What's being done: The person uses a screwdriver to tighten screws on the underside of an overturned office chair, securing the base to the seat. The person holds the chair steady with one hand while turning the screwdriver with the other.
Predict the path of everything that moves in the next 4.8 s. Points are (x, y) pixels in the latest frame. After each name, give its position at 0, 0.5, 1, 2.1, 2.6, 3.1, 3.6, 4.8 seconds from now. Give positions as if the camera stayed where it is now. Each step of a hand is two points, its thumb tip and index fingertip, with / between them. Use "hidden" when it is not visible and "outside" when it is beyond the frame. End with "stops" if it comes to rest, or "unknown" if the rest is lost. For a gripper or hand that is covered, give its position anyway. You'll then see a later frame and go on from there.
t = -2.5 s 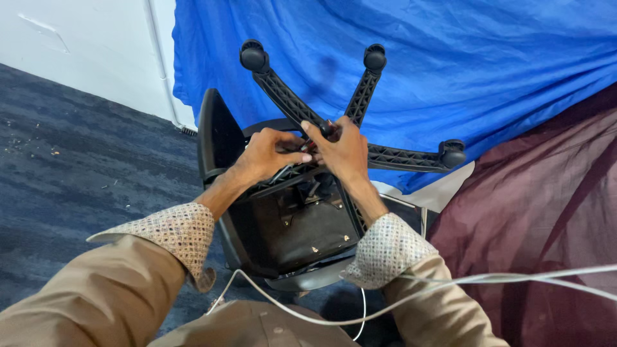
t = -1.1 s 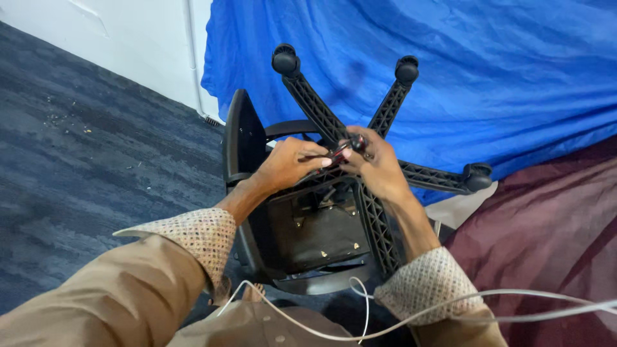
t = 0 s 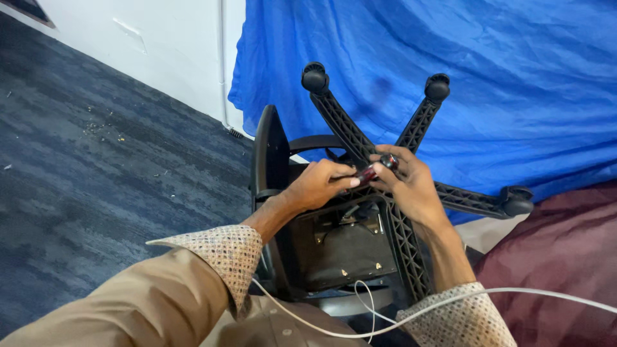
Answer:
red and black screwdriver: (366, 175) (363, 172) (358, 178) (360, 176) (353, 177) (359, 176) (354, 182) (346, 175)
left hand: (359, 183)/(358, 176) (358, 184)/(357, 170) (352, 188)/(350, 174) (352, 186)/(349, 175) (351, 186)/(346, 172) (354, 186)/(349, 174) (314, 199)/(315, 195) (341, 198)/(331, 172)
right hand: (376, 164)/(377, 150) (378, 159)/(385, 156) (364, 158)/(378, 161) (366, 157)/(370, 149) (359, 163)/(374, 169) (365, 161)/(382, 171) (366, 167)/(385, 171) (348, 155)/(368, 168)

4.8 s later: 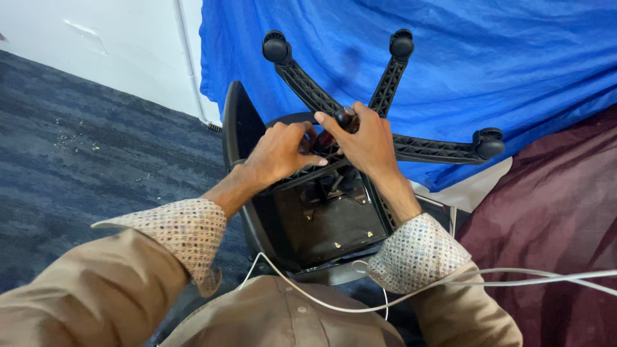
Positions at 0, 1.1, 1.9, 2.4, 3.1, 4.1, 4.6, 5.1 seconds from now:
left hand: (323, 164)/(310, 141) (325, 154)/(321, 138) (326, 156)/(321, 140) (327, 155)/(321, 139) (325, 155)/(320, 139) (325, 159)/(319, 142) (327, 155)/(323, 137) (327, 156)/(322, 138)
right hand: (323, 119)/(344, 130) (329, 122)/(352, 125) (330, 122)/(334, 109) (328, 124)/(334, 109) (328, 122)/(350, 122) (328, 122)/(347, 125) (330, 122)/(352, 123) (329, 123)/(349, 128)

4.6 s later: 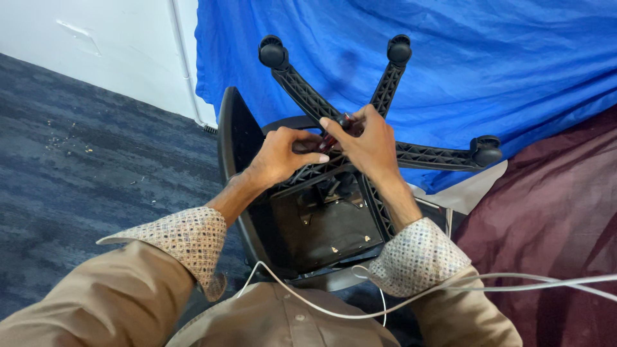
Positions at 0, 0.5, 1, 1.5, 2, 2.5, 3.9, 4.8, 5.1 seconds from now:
left hand: (326, 159)/(321, 141) (326, 160)/(321, 142) (326, 158)/(321, 141) (326, 158)/(322, 143) (323, 159)/(318, 141) (323, 159)/(315, 138) (324, 154)/(320, 137) (295, 179)/(298, 157) (315, 159)/(321, 141)
right hand: (329, 126)/(350, 127) (328, 126)/(347, 132) (324, 127)/(346, 128) (328, 127)/(347, 128) (324, 127)/(343, 129) (330, 128)/(345, 132) (330, 128)/(336, 110) (339, 126)/(349, 108) (334, 126)/(342, 109)

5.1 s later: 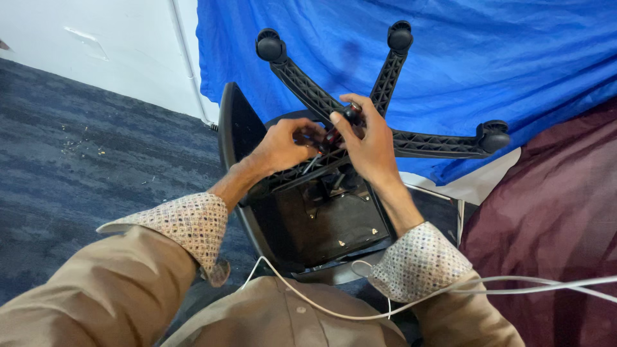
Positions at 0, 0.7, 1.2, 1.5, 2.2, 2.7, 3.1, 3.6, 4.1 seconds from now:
left hand: (317, 153)/(323, 135) (329, 146)/(328, 134) (326, 146)/(327, 135) (324, 153)/(319, 137) (328, 147)/(328, 135) (328, 147)/(328, 139) (330, 153)/(326, 140) stops
right hand: (335, 119)/(343, 102) (327, 112)/(326, 86) (331, 108)/(333, 89) (328, 115)/(347, 106) (339, 112)/(336, 93) (336, 117)/(340, 96) (328, 115)/(344, 106) stops

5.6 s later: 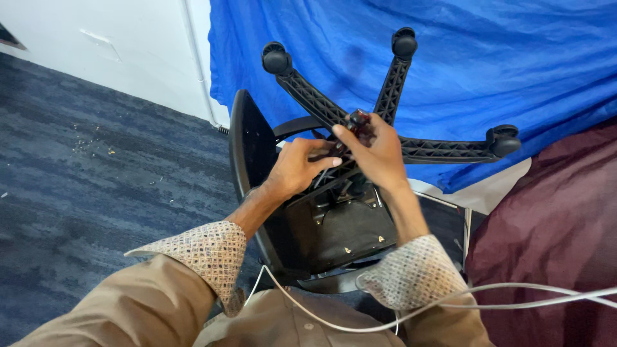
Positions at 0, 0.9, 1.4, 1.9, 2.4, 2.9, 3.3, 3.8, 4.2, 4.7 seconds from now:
right hand: (337, 127)/(345, 120) (339, 130)/(355, 117) (336, 126)/(349, 119) (342, 129)/(355, 123) (340, 129)/(353, 120) (343, 131)/(356, 119) (351, 133)/(354, 111) stops

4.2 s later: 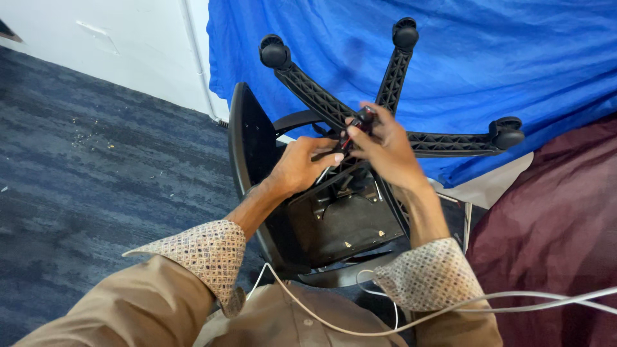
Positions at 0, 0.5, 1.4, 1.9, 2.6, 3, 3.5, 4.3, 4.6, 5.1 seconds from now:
right hand: (352, 130)/(359, 107) (355, 129)/(360, 104) (340, 129)/(347, 114) (341, 126)/(347, 110) (343, 126)/(349, 105) (351, 130)/(351, 101) (355, 128)/(361, 94) (338, 125)/(362, 111) (348, 128)/(352, 104) (349, 128)/(351, 103)

